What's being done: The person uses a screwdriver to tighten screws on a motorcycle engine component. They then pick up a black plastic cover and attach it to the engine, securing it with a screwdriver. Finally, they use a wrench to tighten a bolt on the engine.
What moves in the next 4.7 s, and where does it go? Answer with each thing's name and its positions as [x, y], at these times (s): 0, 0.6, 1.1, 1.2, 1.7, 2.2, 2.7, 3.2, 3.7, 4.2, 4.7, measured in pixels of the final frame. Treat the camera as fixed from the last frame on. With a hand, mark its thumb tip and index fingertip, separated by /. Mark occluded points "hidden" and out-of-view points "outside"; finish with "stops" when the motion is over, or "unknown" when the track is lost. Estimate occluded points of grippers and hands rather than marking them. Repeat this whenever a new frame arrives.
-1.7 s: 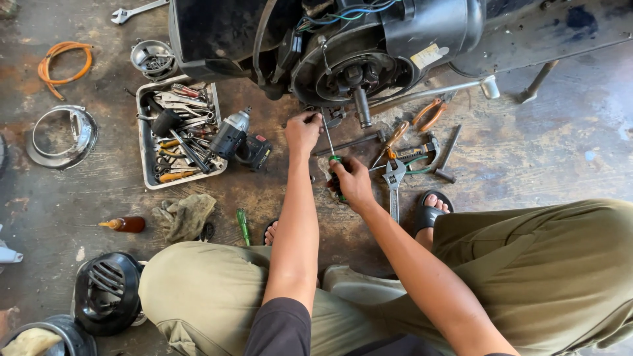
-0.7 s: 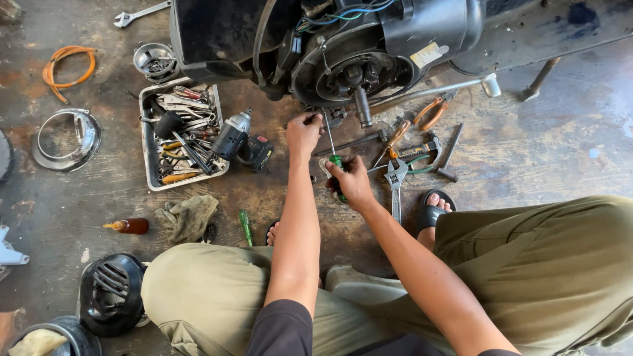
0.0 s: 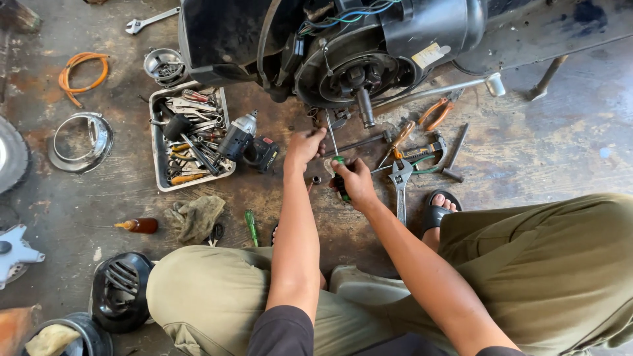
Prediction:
left hand: [324, 130]/[324, 137] [334, 132]/[327, 137] [332, 133]/[328, 135] [332, 132]/[328, 135] [334, 130]/[327, 135] [334, 132]/[325, 135] [339, 132]/[330, 138] stops
right hand: [333, 162]/[339, 167] [331, 163]/[337, 167] [336, 166]/[338, 169] [343, 161]/[338, 170] [330, 169]/[339, 166] [332, 167]/[342, 165] [343, 162]/[347, 165] [341, 165]/[343, 167] [351, 160]/[341, 170] [350, 163]/[338, 173] [345, 163]/[340, 169]

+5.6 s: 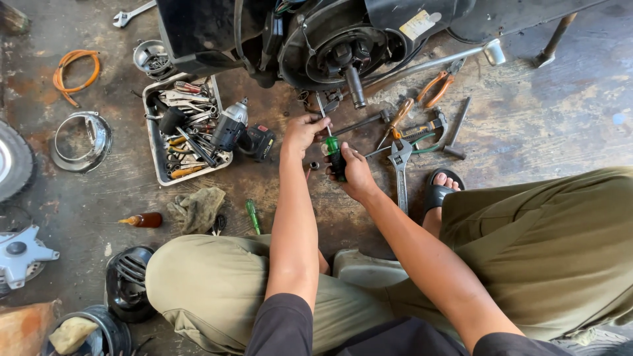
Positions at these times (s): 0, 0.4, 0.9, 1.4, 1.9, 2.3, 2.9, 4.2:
right hand: [345, 140]/[334, 150] [335, 145]/[335, 149] [332, 148]/[335, 150] [330, 148]/[336, 148] [346, 146]/[333, 155] [337, 147]/[342, 148] [334, 148]/[337, 151] [328, 148]/[334, 151]

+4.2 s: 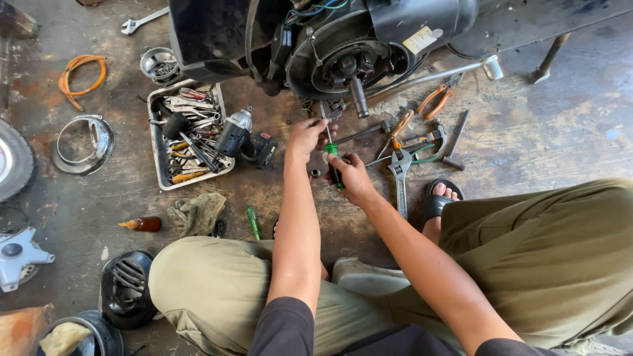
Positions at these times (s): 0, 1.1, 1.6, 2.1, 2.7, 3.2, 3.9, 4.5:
green and black handled screwdriver: [330, 149] [334, 149] [401, 146] [393, 149] [382, 149] [379, 155] [376, 162] [376, 162]
chrome cylindrical puller socket: [353, 156] [353, 156] [353, 156] [353, 156] [353, 156] [343, 154] [314, 150] [326, 147]
black puller screw with cross handle: hidden hidden [352, 170] [352, 170] [353, 159] [354, 150] [340, 158] [349, 142]
left hand: [327, 119]/[328, 118] [331, 119]/[329, 118] [307, 125]/[313, 127] [307, 126]/[311, 129] [351, 163]/[352, 164] [344, 152]/[337, 150] [315, 143]/[318, 152] [320, 140]/[326, 153]
right hand: [330, 154]/[336, 157] [333, 151]/[334, 158] [396, 156]/[406, 151] [393, 163]/[397, 166] [376, 171]/[389, 167] [358, 156]/[361, 148] [348, 163]/[351, 154] [355, 150]/[355, 141]

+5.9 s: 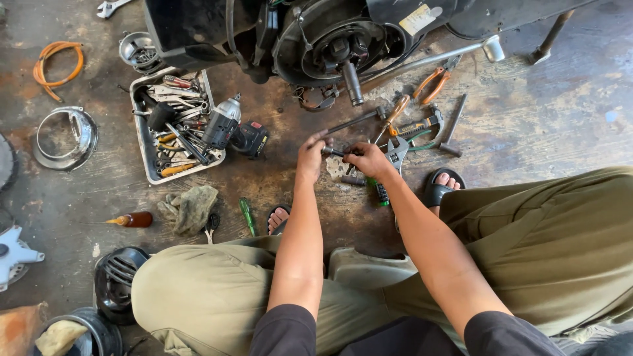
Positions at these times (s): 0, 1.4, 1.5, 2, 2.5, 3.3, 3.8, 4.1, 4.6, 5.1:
chrome cylindrical puller socket: [324, 149] [335, 144] [333, 142] [336, 144] [335, 144] [335, 140] [325, 138] [322, 139] stops
black puller screw with cross handle: [345, 153] [352, 147] [352, 146] [355, 146] [356, 146] [357, 143] [352, 139] [347, 141] stops
left hand: [324, 141]/[326, 130] [328, 144]/[334, 129] [327, 126]/[326, 143] [337, 136]/[333, 149] [330, 133]/[333, 127] [332, 130]/[332, 147] [325, 130]/[328, 145] [321, 133]/[327, 141] [318, 132]/[323, 145] [314, 132]/[320, 139]
right hand: [345, 158]/[346, 154] [354, 153]/[354, 146] [354, 153]/[353, 146] [354, 153]/[353, 145] [355, 153]/[355, 145] [353, 150]/[354, 141] [354, 148]/[357, 134] [359, 138]/[362, 132] [353, 127]/[361, 147] [354, 135]/[353, 128]

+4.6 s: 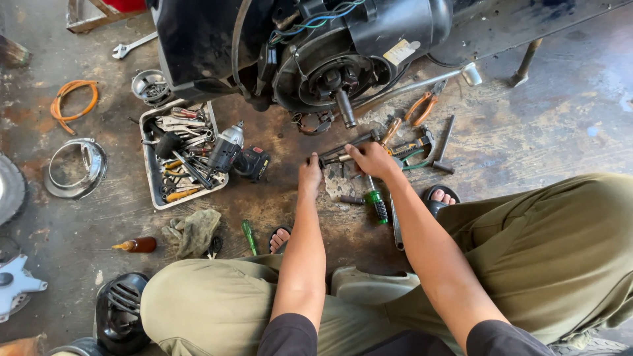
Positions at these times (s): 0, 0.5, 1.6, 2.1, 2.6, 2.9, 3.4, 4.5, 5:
right hand: [348, 148]/[356, 167] [349, 156]/[348, 150] [346, 153]/[348, 160] [346, 155]/[349, 159] [346, 153]/[349, 163] [342, 156]/[347, 161] [345, 152]/[349, 159] [345, 161]/[347, 159] [344, 161]/[348, 164]

